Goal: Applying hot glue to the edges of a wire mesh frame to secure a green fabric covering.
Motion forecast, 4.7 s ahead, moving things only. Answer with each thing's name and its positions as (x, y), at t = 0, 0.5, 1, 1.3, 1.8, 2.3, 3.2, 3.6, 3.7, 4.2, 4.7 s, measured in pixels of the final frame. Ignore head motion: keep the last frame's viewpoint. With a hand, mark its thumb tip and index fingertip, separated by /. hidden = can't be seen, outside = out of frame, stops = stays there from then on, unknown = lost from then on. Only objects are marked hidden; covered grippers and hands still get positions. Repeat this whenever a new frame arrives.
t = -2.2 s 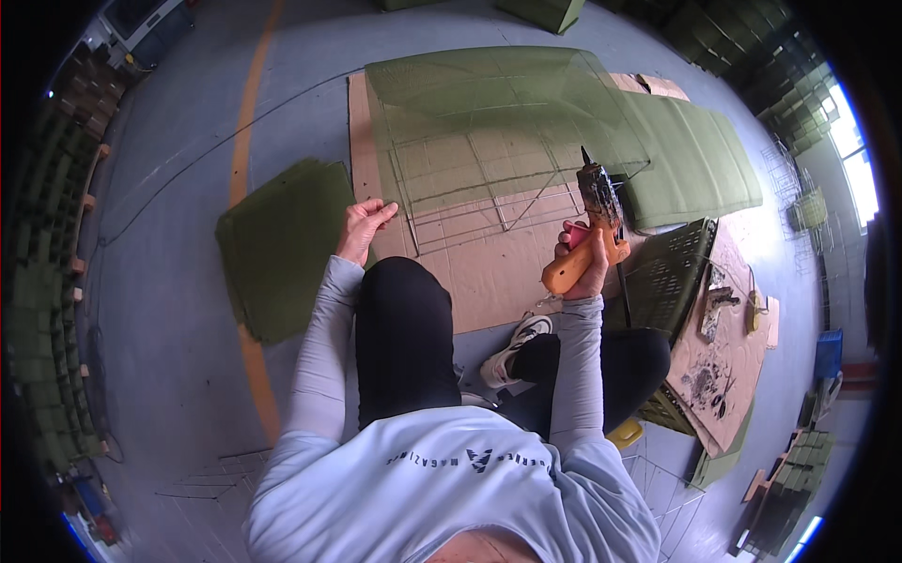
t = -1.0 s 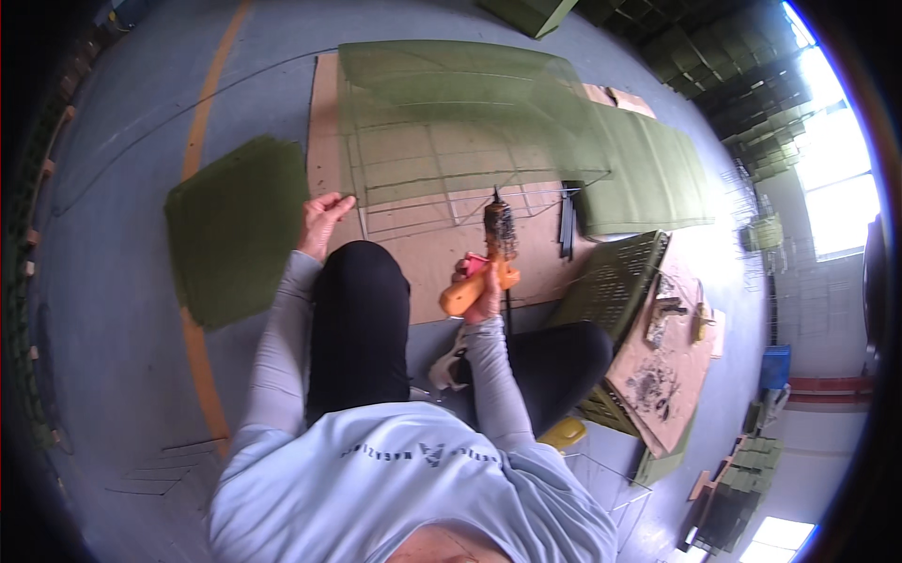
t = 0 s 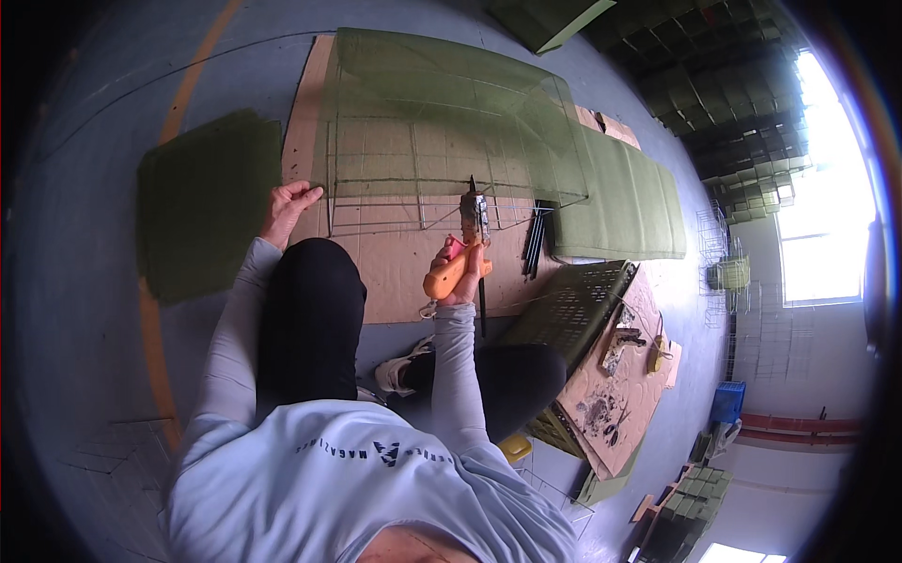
orange hot glue gun: (467, 246) (422, 249) (388, 244) (375, 241) (377, 241) (380, 241) (434, 244) (459, 247) (440, 246) (481, 245) (651, 263)
left hand: (318, 189)/(311, 203) (319, 190)/(312, 202) (323, 191)/(319, 200) (323, 192)/(320, 200) (323, 193)/(325, 197) (328, 190)/(331, 191) (321, 190)/(324, 194) (321, 189)/(325, 194) (320, 188)/(325, 192) (320, 186)/(323, 192) (306, 166)/(312, 172)
right hand: (483, 247)/(455, 240) (437, 247)/(411, 246) (403, 246)/(381, 247) (391, 244)/(369, 244) (393, 243)/(372, 240) (397, 242)/(375, 244) (448, 246)/(428, 240) (471, 248)/(441, 242) (456, 246)/(430, 241) (493, 242)/(466, 233) (650, 264)/(639, 239)

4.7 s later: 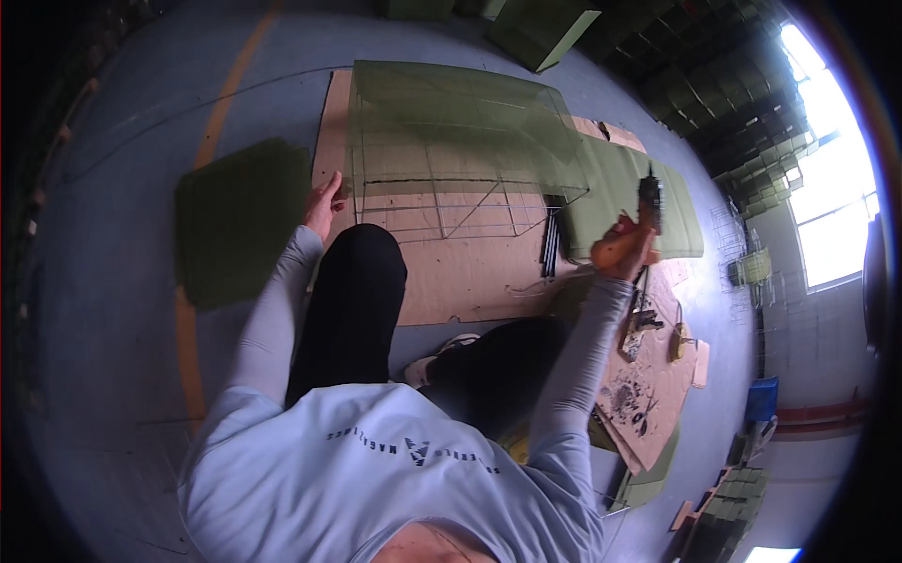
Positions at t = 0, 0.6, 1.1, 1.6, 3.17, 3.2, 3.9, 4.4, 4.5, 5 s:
orange hot glue gun: (641, 225) (635, 363) (631, 355) (637, 321) stops
green mesh fabric cover: (458, 129) (472, 143) (462, 141) (461, 131) stops
left hand: (333, 178)/(338, 184) (328, 183)/(328, 186) (337, 191)/(337, 191) (383, 191)/(375, 149) (422, 196)/(416, 150) (422, 197)/(416, 152) (408, 202)/(408, 156) (411, 199)/(410, 155) (405, 201)/(402, 154) (387, 197)/(388, 158)
right hand: (646, 231)/(633, 212) (642, 360)/(633, 356) (646, 357)/(636, 351) (567, 254)/(587, 239) (413, 192)/(430, 151) (413, 194)/(429, 152) (451, 194)/(464, 158) (407, 195)/(418, 153) (422, 193)/(439, 150) (469, 187)/(488, 154)

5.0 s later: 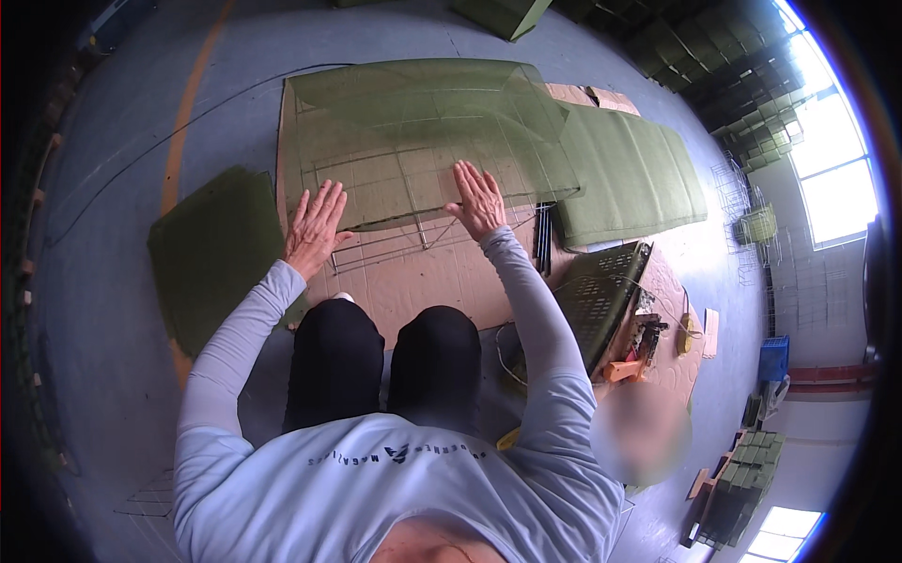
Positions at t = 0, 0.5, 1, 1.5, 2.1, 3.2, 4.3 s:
green mesh fabric cover: (427, 141) (430, 140) (421, 143) (412, 142) (415, 139) (450, 163) (485, 191)
metal wire frame: (419, 176) (419, 176) (419, 176) (419, 176) (406, 174) (435, 181) (469, 202)
left hand: (347, 235)/(339, 191) (341, 235)/(335, 193) (342, 235)/(335, 193) (348, 242)/(334, 197) (300, 158)/(299, 165) (314, 185)/(315, 154) (342, 253)/(339, 254)
right hand: (439, 206)/(458, 163) (472, 187)/(494, 159) (528, 173)/(549, 154) (421, 202)/(436, 158) (463, 222)/(466, 217) (445, 305)/(441, 287) (614, 393)/(624, 395)

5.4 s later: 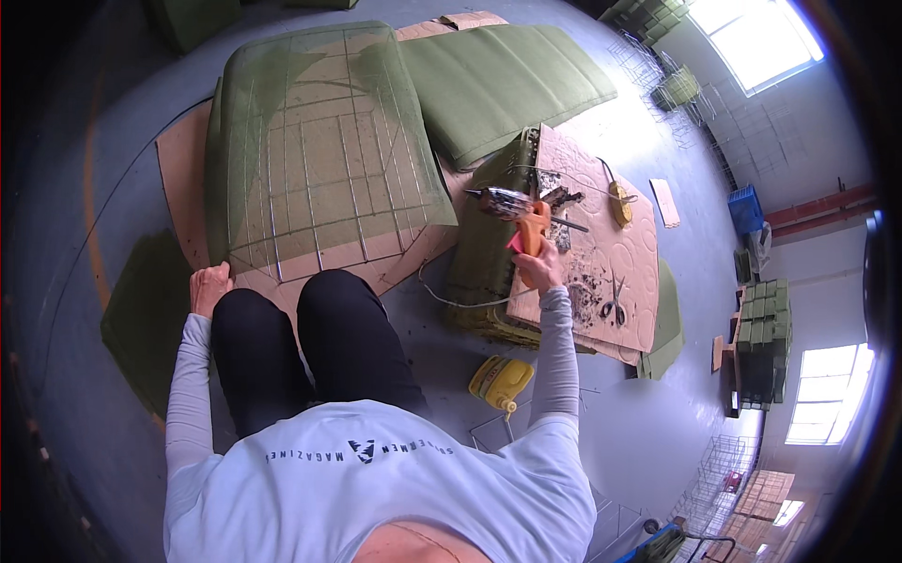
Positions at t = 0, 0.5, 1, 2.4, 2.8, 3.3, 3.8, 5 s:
orange hot glue gun: (524, 217) (487, 191) (478, 156) (586, 227) (563, 219) stops
green mesh fabric cover: (327, 155) (322, 148) (322, 145) (344, 154) (336, 142) (309, 143) (349, 145) (281, 198)
metal wire frame: (331, 172) (326, 163) (323, 158) (348, 166) (342, 158) (308, 158) (349, 145) (278, 192)
left hand: (227, 279)/(222, 276) (225, 284)/(221, 283) (227, 288)/(222, 287) (236, 278)/(226, 280) (241, 279)/(230, 282) (218, 250)/(215, 251) (229, 101)/(226, 102) (161, 295)/(162, 286)
right hand: (518, 255)/(524, 245) (490, 226)/(496, 219) (478, 186)/(486, 180) (555, 219)/(568, 238) (464, 221)/(467, 227) (335, 229)/(325, 236) (449, 239)/(436, 237) (446, 213)/(447, 204)

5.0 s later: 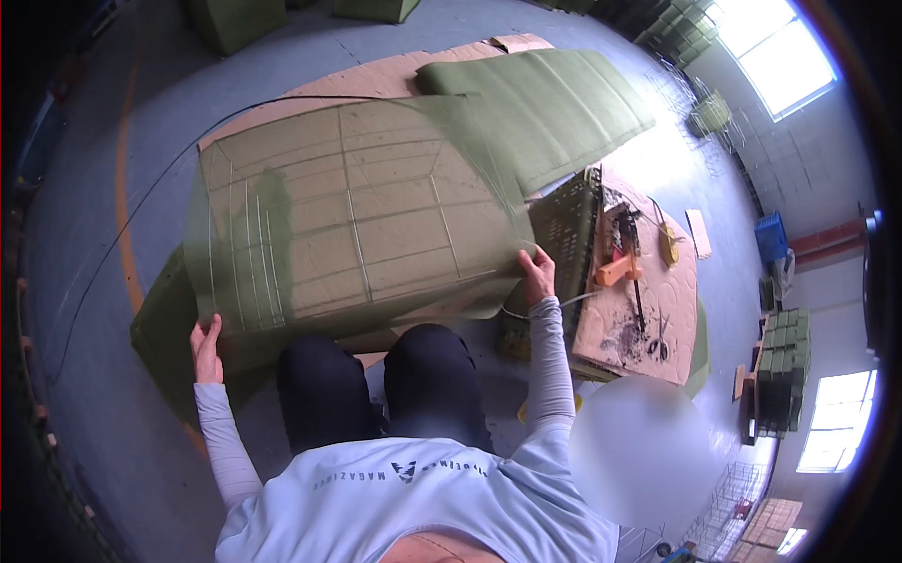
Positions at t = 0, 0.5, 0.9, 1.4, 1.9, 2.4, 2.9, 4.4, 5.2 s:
green mesh fabric cover: (359, 225) (337, 221) (352, 224) (346, 222) (346, 219) (366, 226) (367, 223) (345, 163) (331, 167)
metal wire frame: (357, 218) (353, 213) (350, 216) (350, 216) (348, 213) (358, 213) (360, 212) (355, 154) (357, 175)
left hand: (217, 316)/(217, 305) (233, 319)/(227, 311) (220, 324)/(215, 318) (220, 324)/(214, 316) (223, 324)/(216, 312) (225, 322)/(216, 307) (227, 323)/(218, 309) (212, 158)/(210, 155) (214, 189)/(214, 187)
right hand: (521, 250)/(520, 241) (530, 260)/(531, 261) (516, 259)/(518, 259) (515, 261)/(516, 257) (516, 258)/(516, 254) (519, 260)/(518, 258) (516, 258)/(517, 257) (493, 132)/(496, 129) (511, 141)/(509, 146)

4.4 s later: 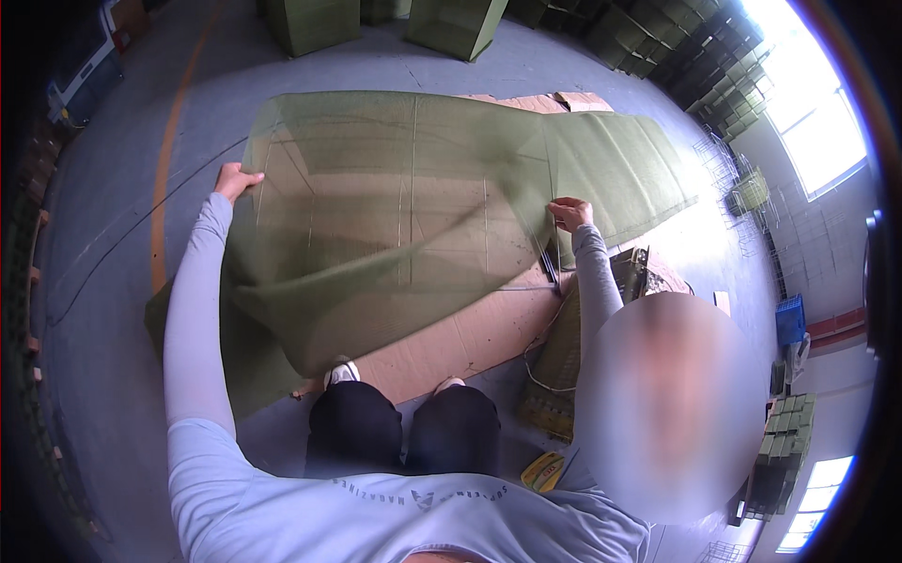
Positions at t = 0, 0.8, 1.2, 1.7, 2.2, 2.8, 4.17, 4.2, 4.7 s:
green mesh fabric cover: (402, 211) (386, 211) (373, 218) (366, 261) (339, 248) (347, 268) (383, 269) (387, 267) (413, 245)
metal wire frame: (409, 197) (409, 223) (400, 235) stops
left hand: (263, 173)/(260, 169) (260, 208)/(260, 204) (258, 272)/(239, 258) (267, 362)/(270, 355) (243, 323)/(224, 304) (219, 331)/(231, 318) (245, 397)/(247, 386) (250, 394)/(251, 384) (288, 362)/(285, 355)
right hand: (552, 203)/(555, 200) (570, 218)/(566, 222) (497, 213)/(464, 209) (480, 227)/(451, 222) (480, 247)/(447, 239) (518, 245)/(482, 237) (571, 257)/(563, 256) (577, 261)/(570, 262) (552, 313)/(544, 307)

